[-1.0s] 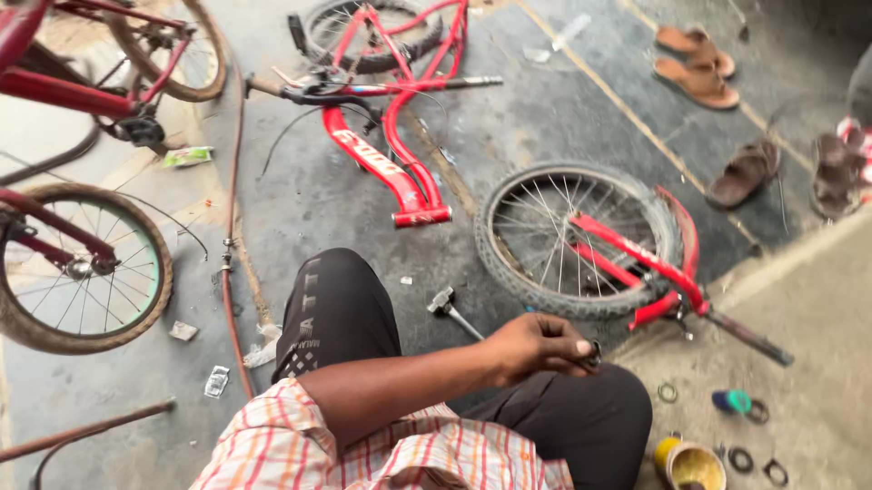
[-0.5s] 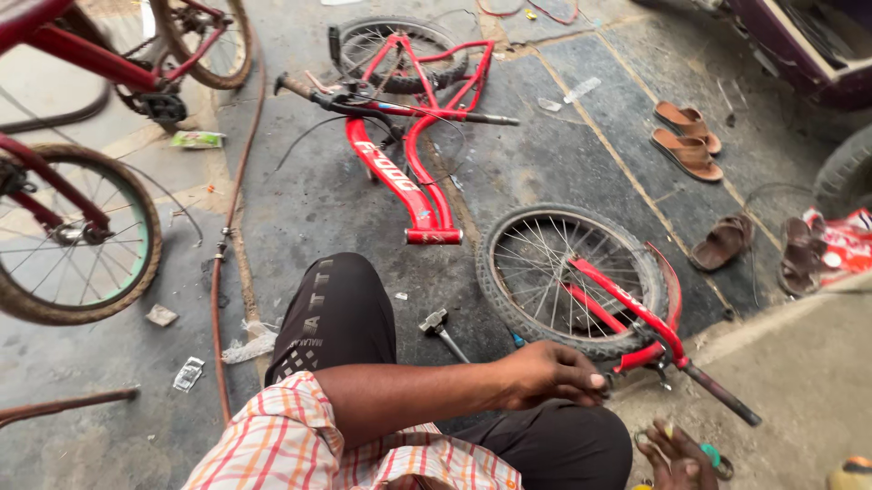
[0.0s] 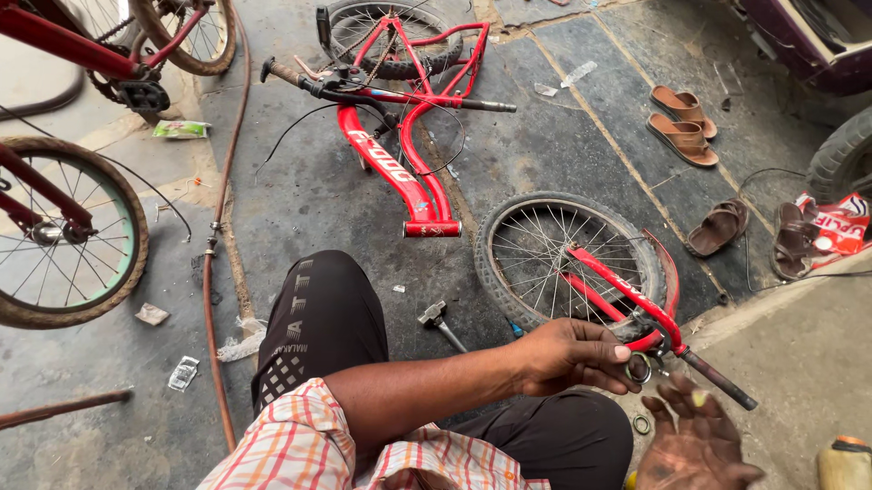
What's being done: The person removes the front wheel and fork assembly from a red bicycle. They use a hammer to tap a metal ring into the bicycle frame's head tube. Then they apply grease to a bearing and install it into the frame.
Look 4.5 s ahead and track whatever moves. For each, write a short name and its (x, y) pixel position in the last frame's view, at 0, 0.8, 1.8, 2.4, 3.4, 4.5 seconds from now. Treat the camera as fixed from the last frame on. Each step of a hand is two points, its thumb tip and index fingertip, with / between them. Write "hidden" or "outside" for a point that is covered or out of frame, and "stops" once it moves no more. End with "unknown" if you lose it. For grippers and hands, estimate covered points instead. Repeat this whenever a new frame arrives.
small metal bearing ring: (636, 367) (552, 378) (560, 393) (570, 405) (569, 395) (648, 410)
left hand: (621, 349)/(628, 356) (567, 354)/(571, 368) (570, 358)/(576, 378) (579, 379)/(580, 393) (585, 406)/(582, 399) (606, 379)/(603, 374)
right hand: (762, 470)/(702, 406) outside/(629, 392) outside/(614, 413) outside/(636, 412) (618, 466)/(642, 413) (686, 424)/(699, 391)

